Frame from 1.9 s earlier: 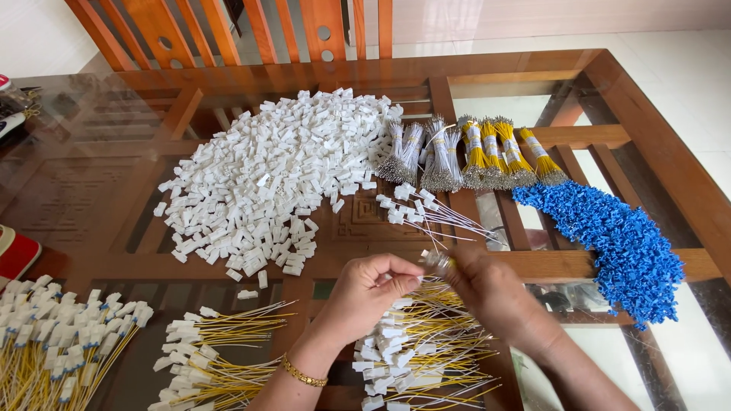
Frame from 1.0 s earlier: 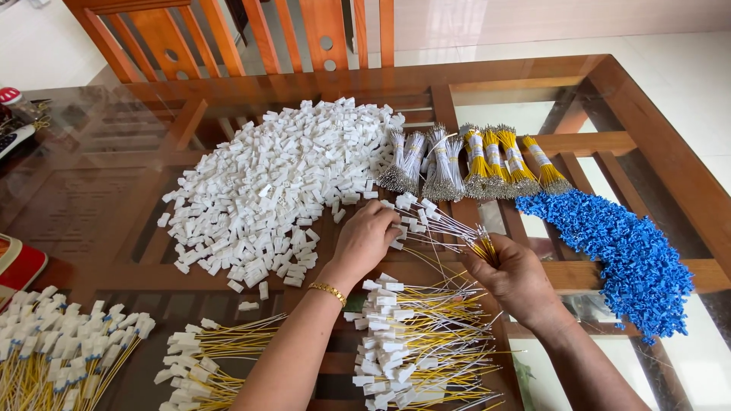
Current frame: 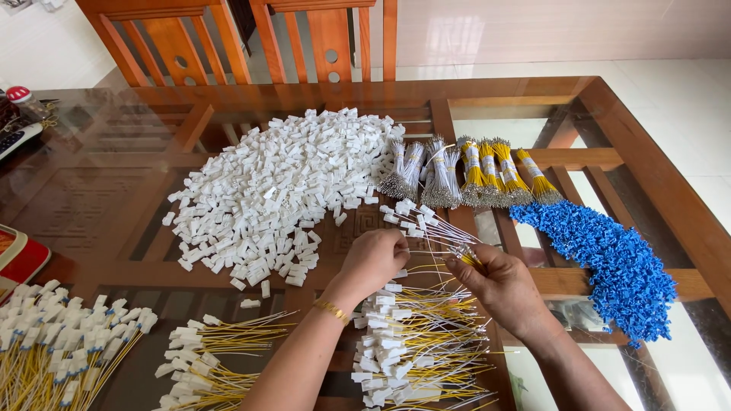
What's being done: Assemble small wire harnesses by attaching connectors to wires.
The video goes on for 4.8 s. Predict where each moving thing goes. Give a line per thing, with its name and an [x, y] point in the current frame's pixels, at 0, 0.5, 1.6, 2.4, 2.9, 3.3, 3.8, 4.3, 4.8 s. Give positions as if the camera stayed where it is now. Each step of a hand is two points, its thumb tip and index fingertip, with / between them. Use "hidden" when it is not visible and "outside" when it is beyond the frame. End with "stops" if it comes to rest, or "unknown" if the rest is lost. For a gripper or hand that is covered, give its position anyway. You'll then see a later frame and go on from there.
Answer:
bunch of yellow wires: [469, 259] [453, 268] [446, 264] [527, 212] [484, 244] [461, 261] [455, 266] [459, 261] [447, 263]
white connector with wire: [403, 252] [406, 268] [414, 273] [401, 268] [403, 269] hidden hidden hidden hidden
white connector with wire: hidden [398, 232] [398, 232] [398, 232] [406, 234] [415, 266] stops
left hand: [405, 256]/[405, 251] [405, 273]/[411, 264] [410, 275]/[415, 265] [394, 264]/[398, 263] [405, 244]/[405, 232] [407, 272]/[412, 262] [406, 270]/[410, 260] stops
right hand: [449, 269]/[460, 284] [438, 279]/[433, 262] [437, 278]/[446, 283] [514, 208]/[498, 227] [460, 248]/[465, 257] [438, 274]/[434, 268] [438, 279]/[430, 274] [443, 280]/[441, 270] [436, 277]/[432, 275]

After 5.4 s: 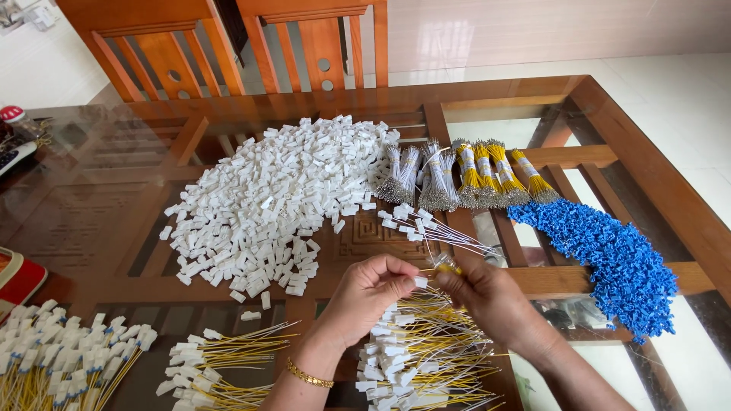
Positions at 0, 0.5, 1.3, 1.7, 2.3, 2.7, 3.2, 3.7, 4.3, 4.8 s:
bunch of yellow wires: [450, 268] [511, 224] [467, 250] [458, 268] [459, 273] [451, 267] [444, 272] [509, 218] [494, 238] [460, 254]
white connector with wire: [419, 282] [400, 276] hidden hidden hidden hidden hidden hidden hidden hidden
white connector with wire: [389, 224] [407, 226] [403, 254] [413, 272] [416, 270] [416, 270] [419, 272] [404, 275] hidden hidden
white connector with wire: hidden hidden hidden hidden hidden hidden hidden hidden [421, 221] [415, 252]
left hand: [414, 288]/[417, 278] [402, 235]/[408, 225] [408, 269]/[412, 248] [416, 288]/[420, 263] [405, 272]/[409, 260] [412, 277]/[415, 262] [418, 277]/[420, 271] [410, 242]/[418, 232] [415, 222]/[425, 220] [408, 252]/[418, 246]
right hand: [441, 284]/[442, 290] [499, 225]/[491, 221] [447, 260]/[459, 271] [445, 281]/[443, 266] [447, 285]/[443, 266] [441, 280]/[444, 277] [436, 284]/[441, 278] [501, 221]/[493, 227] [464, 239]/[473, 252] [443, 266]/[456, 275]

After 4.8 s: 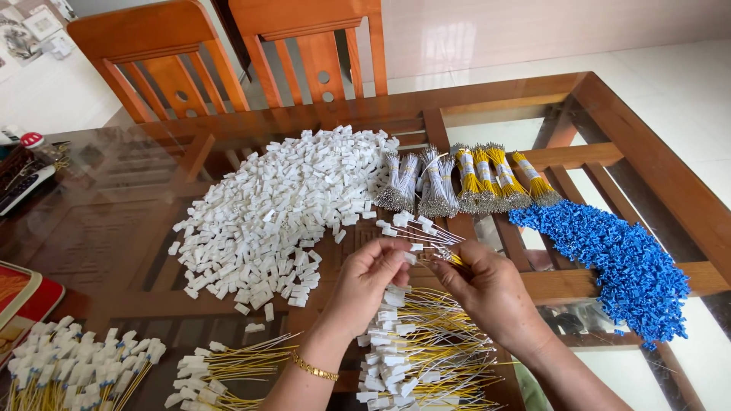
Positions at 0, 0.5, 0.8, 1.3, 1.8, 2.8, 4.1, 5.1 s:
bunch of yellow wires: [455, 259] [449, 269] [441, 270] [470, 236] [468, 246] [440, 275] [484, 227] [440, 271]
white connector with wire: [409, 258] [409, 274] [414, 275] [400, 273] hidden hidden hidden hidden
white connector with wire: [417, 247] [417, 247] [417, 247] [417, 247] [414, 243] [403, 280] [382, 265] hidden
white connector with wire: hidden hidden hidden hidden hidden [380, 235] [386, 232] [404, 283]
left hand: [402, 258]/[412, 252] [399, 270]/[407, 268] [406, 273]/[410, 267] [399, 272]/[397, 268] [413, 249]/[412, 238] [394, 281]/[404, 274] [379, 243]/[382, 233] [404, 289]/[406, 281]
right hand: [438, 272]/[451, 280] [434, 282]/[427, 277] [435, 288]/[441, 281] [456, 245]/[456, 254] [458, 258]/[461, 269] [431, 293]/[435, 293] [474, 232]/[470, 222] [427, 289]/[423, 286]

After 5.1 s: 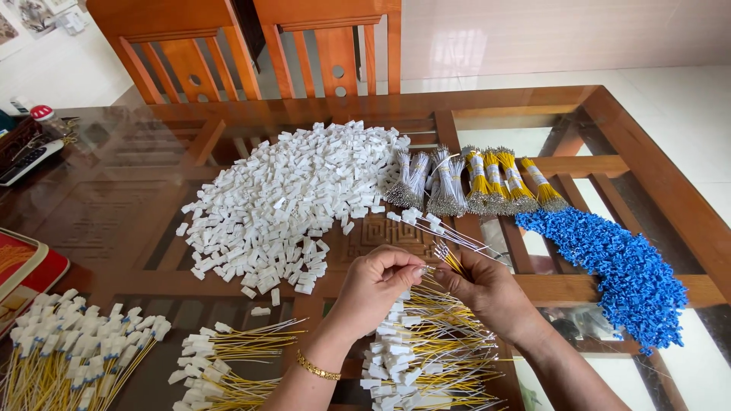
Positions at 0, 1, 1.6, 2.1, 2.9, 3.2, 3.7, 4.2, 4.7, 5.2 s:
bunch of yellow wires: [453, 263] [464, 263] [454, 270] [439, 272] [484, 236] [478, 241] [467, 258] [467, 266] [456, 267] [506, 231]
white connector with wire: [419, 271] [419, 273] [423, 280] [421, 276] [395, 261] [395, 261] hidden hidden hidden hidden
white connector with wire: [394, 217] [394, 217] [394, 217] [394, 217] [397, 218] [393, 222] [423, 267] [428, 274] [427, 276] [415, 271]
left hand: [420, 276]/[423, 269] [409, 275]/[411, 260] [415, 283]/[418, 267] [414, 276]/[415, 265] [398, 221]/[398, 209] [396, 229]/[396, 223] [417, 273]/[426, 256] [420, 278]/[428, 267] [419, 278]/[423, 269] [413, 274]/[418, 269]
right hand: [440, 279]/[436, 277] [448, 279]/[460, 282] [445, 289]/[456, 296] [440, 286]/[446, 280] [476, 241]/[474, 244] [453, 251]/[456, 250] [451, 273]/[474, 291] [453, 281]/[466, 292] [448, 286]/[453, 288] [491, 239]/[475, 245]

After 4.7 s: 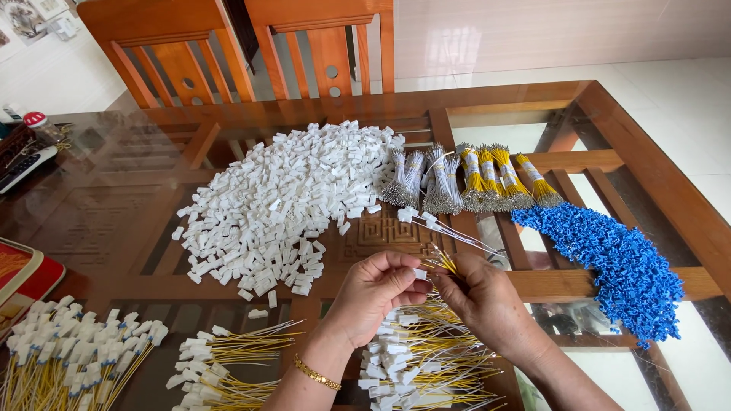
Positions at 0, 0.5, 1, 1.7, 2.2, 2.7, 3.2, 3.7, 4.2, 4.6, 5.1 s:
bunch of yellow wires: [449, 265] [498, 228] [503, 221] [476, 243] [467, 266] [459, 267] [450, 272] [509, 214] [487, 234] [484, 241] [465, 258]
white connector with wire: hidden [432, 219] [436, 219] [424, 240] [421, 270] [428, 275] [430, 274] hidden hidden hidden hidden
white connector with wire: hidden hidden hidden [434, 215] [434, 215] [434, 215] [434, 215] [437, 209] [432, 222] [409, 222] [415, 266]
left hand: [411, 277]/[415, 267] [406, 272]/[411, 268] [432, 225]/[437, 218] [431, 252]/[437, 236] [410, 270]/[420, 260] [416, 275]/[425, 267] [423, 276]/[430, 268] [426, 217]/[430, 209] [426, 217]/[423, 227] [415, 234]/[420, 214] [414, 268]/[423, 261]
right hand: [441, 284]/[446, 285] [483, 236]/[468, 242] [494, 226]/[490, 234] [448, 254]/[450, 256] [449, 282]/[448, 280] [452, 281]/[453, 281] [443, 285]/[443, 284] [503, 222]/[496, 232] [468, 248]/[463, 245] [460, 254]/[456, 249] [451, 273]/[455, 273]

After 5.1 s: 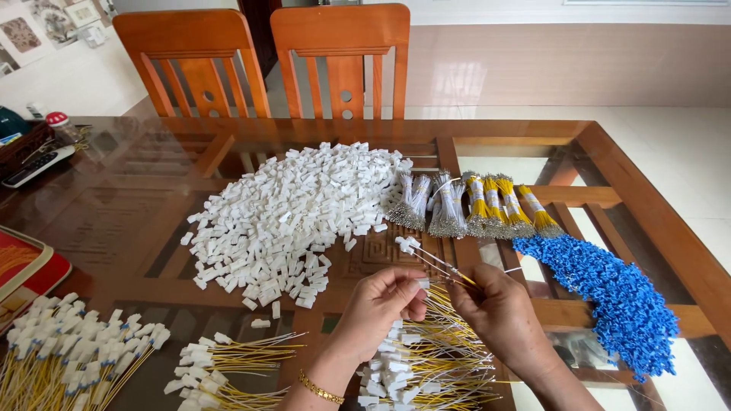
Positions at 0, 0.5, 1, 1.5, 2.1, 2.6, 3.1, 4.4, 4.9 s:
bunch of yellow wires: [467, 280] [466, 282] [461, 285] [471, 262] [464, 265] [456, 278] [460, 287] [463, 254] [467, 271]
white connector with wire: [407, 248] [407, 248] [407, 248] [407, 248] [408, 250] [428, 283] [429, 292] [395, 275] hidden
left hand: [419, 286]/[427, 280] [410, 284]/[423, 286] [414, 286]/[423, 280] [407, 289]/[412, 289] [407, 254]/[410, 248] [422, 287]/[429, 274] [421, 294]/[429, 285] [404, 240]/[399, 224] [412, 257]/[415, 250]
right hand: [453, 293]/[457, 293] [453, 296]/[457, 296] [446, 299]/[449, 305] [465, 277]/[451, 275] [461, 273]/[462, 278] [447, 293]/[448, 296] [453, 304]/[458, 310] [462, 263]/[460, 256] [447, 280]/[451, 278]

